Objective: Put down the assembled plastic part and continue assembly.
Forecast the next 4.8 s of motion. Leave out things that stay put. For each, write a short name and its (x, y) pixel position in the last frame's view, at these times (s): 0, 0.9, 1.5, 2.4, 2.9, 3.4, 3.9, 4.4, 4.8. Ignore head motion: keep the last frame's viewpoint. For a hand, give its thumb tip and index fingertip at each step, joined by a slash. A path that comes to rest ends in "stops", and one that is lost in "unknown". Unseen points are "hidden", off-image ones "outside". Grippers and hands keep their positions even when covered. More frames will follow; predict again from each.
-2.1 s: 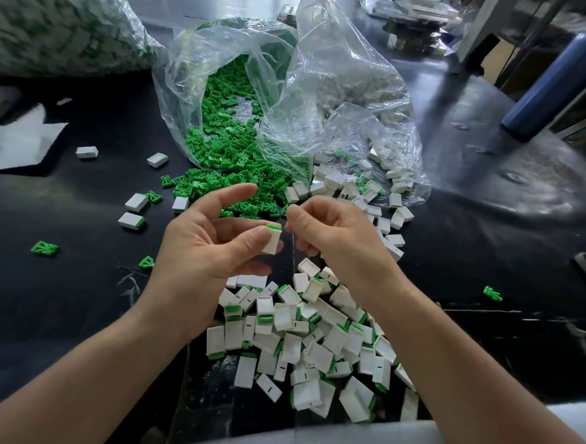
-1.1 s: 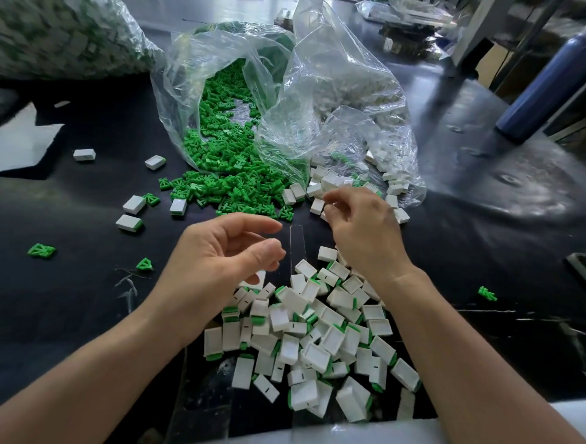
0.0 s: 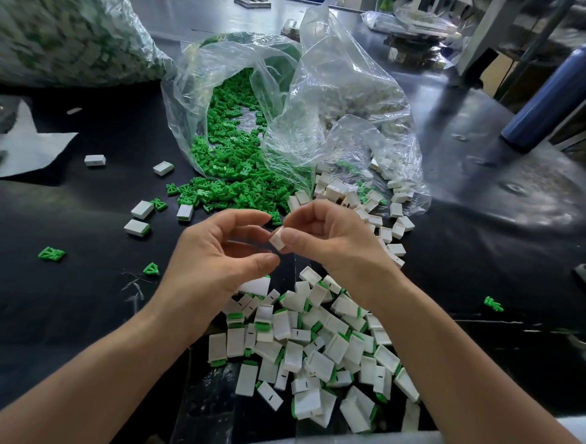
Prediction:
white plastic shell: (278, 239) (268, 241) (266, 243) (262, 241) (263, 243) (267, 247) (266, 242) (269, 243) (274, 244)
green plastic insert: hidden (289, 237) (297, 231) (279, 235) (274, 242) (275, 246) (276, 240) (278, 241) (274, 236)
left hand: (284, 259)/(278, 217) (273, 247)/(272, 238) (280, 251)/(279, 240) (266, 246)/(267, 224) (275, 254)/(270, 227) (276, 258)/(270, 225) (277, 254)/(274, 209) (290, 270)/(281, 213) (269, 241)/(272, 206)
right hand: (275, 234)/(282, 228) (300, 237)/(287, 216) (293, 229)/(287, 223) (279, 231)/(277, 226) (272, 240)/(266, 236) (274, 239)/(284, 260) (273, 230)/(283, 261) (270, 217)/(259, 264) (275, 219)/(261, 258)

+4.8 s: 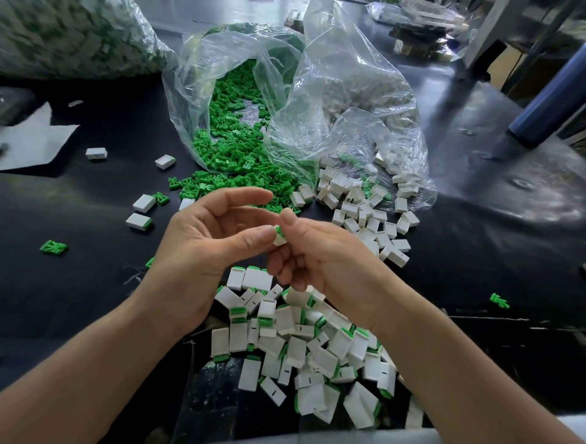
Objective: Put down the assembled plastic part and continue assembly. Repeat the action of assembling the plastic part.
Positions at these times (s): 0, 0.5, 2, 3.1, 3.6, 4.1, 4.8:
white plastic shell: (278, 238) (276, 244) hidden hidden (283, 244) (222, 377) (222, 377)
green plastic insert: (278, 231) (274, 237) hidden hidden (286, 233) (263, 291) (219, 395)
left hand: (273, 235)/(276, 200) (272, 242)/(284, 210) (274, 248)/(265, 202) (281, 256)/(265, 196) (279, 246)/(268, 195) (270, 231)/(271, 216) (262, 225)/(267, 214)
right hand: (280, 213)/(264, 252) (268, 218)/(266, 257) (267, 220)/(267, 248) (268, 217)/(249, 248) (286, 203)/(279, 262) (315, 210)/(315, 208) (306, 214)/(291, 191)

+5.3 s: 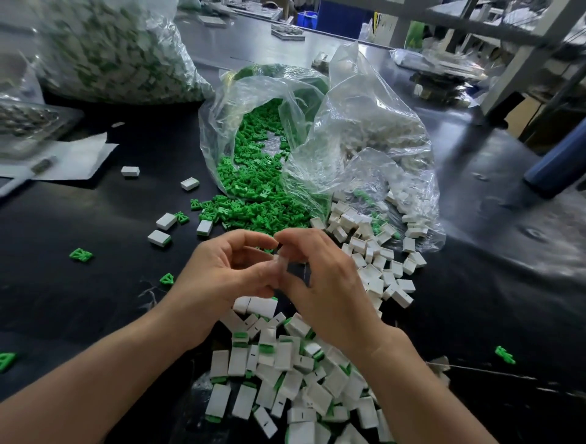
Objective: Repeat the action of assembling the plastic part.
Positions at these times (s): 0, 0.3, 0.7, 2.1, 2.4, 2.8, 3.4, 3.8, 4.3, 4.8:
white plastic shell: (281, 264) (268, 263) (273, 262) (283, 280) (282, 273) (281, 274) (285, 269) (286, 272) (286, 273) (291, 273)
green plastic insert: hidden hidden (295, 247) (292, 280) (291, 272) (290, 272) (295, 267) (296, 270) (294, 272) (293, 266)
left hand: (283, 269)/(282, 247) (274, 271)/(275, 252) (280, 272)/(280, 257) (294, 287)/(302, 281) (294, 281)/(300, 271) (289, 286)/(292, 251) (294, 286)/(295, 235) (291, 285)/(298, 240) (293, 283)/(295, 237) (292, 275)/(290, 224)
right hand: (272, 266)/(273, 234) (289, 255)/(291, 232) (304, 250)/(295, 243) (291, 274)/(292, 279) (289, 264)/(290, 281) (291, 265)/(296, 285) (293, 247)/(298, 287) (298, 244)/(266, 297) (295, 251)/(277, 286) (293, 254)/(276, 286)

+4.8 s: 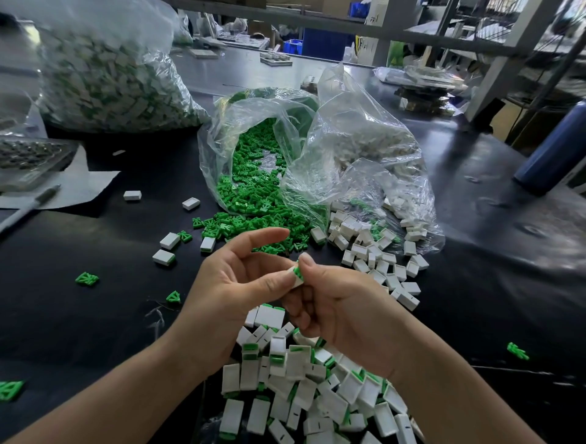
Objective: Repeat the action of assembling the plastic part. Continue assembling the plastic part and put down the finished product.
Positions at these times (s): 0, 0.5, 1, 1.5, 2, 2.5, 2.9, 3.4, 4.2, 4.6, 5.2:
green plastic insert: hidden hidden hidden hidden hidden (301, 263) (301, 263) (301, 263) (301, 263) (301, 263) (319, 267)
left hand: (298, 280)/(292, 233) (291, 281)/(303, 243) (295, 288)/(299, 238) (296, 285)/(291, 230) (297, 288)/(291, 230) (311, 293)/(296, 238) (291, 268)/(296, 251) (284, 262)/(292, 250) (280, 265)/(274, 241) (285, 270)/(277, 243) (290, 276)/(284, 248)
right hand: (297, 260)/(282, 294) (284, 262)/(280, 299) (288, 259)/(290, 305) (286, 256)/(264, 263) (288, 254)/(288, 300) (315, 238)/(300, 289) (361, 228)/(359, 235) (346, 250)/(342, 237) (292, 257)/(306, 265) (297, 265)/(289, 230) (315, 248)/(308, 255)

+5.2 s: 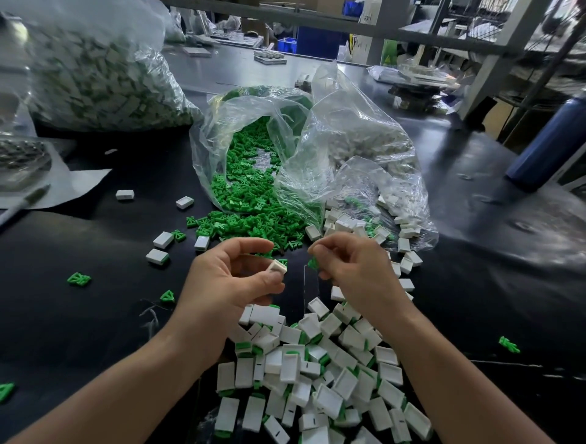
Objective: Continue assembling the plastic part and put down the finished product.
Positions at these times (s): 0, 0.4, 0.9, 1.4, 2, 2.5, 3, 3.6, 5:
white plastic shell: (277, 269) (280, 271) (282, 276) (279, 275) (281, 274) (281, 285) (284, 303) (286, 275) (284, 282)
green plastic insert: (313, 265) (297, 264) (289, 271) (287, 272) (286, 272) (286, 286) (290, 281) (296, 273) (282, 275)
left hand: (285, 274)/(278, 246) (290, 276)/(282, 249) (291, 282)/(284, 250) (289, 283)/(282, 251) (291, 281)/(284, 251) (290, 295)/(294, 252) (288, 307)/(305, 254) (292, 285)/(291, 235) (282, 280)/(290, 242)
right hand: (310, 246)/(303, 253) (297, 256)/(290, 256) (288, 265)/(282, 265) (286, 272)/(281, 272) (286, 269)/(290, 290) (288, 281)/(297, 297) (287, 296)/(297, 308) (298, 248)/(267, 303) (281, 264)/(271, 294)

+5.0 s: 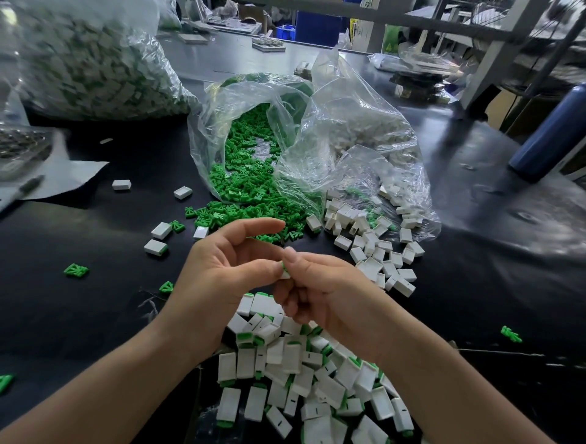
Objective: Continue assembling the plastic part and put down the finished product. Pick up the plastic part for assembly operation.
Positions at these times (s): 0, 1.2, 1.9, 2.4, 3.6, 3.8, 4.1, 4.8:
white plastic shell: (285, 273) hidden (286, 267) (266, 395) stops
green plastic insert: (284, 265) hidden (291, 256) (270, 376) stops
white plastic shell: hidden hidden hidden hidden (276, 258) (261, 249) (270, 253) (279, 258)
green plastic insert: (283, 256) (283, 256) (283, 256) (283, 256) (283, 256) (283, 256) (290, 262) (301, 248)
left hand: (283, 270)/(292, 231) (285, 270)/(286, 223) (288, 264)/(281, 221) (322, 288)/(308, 243) (287, 259)/(280, 236) (267, 250)/(268, 232) (272, 259)/(277, 243) (281, 261)/(282, 251)
right hand: (282, 254)/(273, 284) (281, 241)/(257, 259) (294, 228)/(288, 269) (303, 242)/(310, 258) (273, 260)/(268, 242) (294, 245)/(288, 224) (285, 257)/(272, 248) (302, 246)/(296, 240)

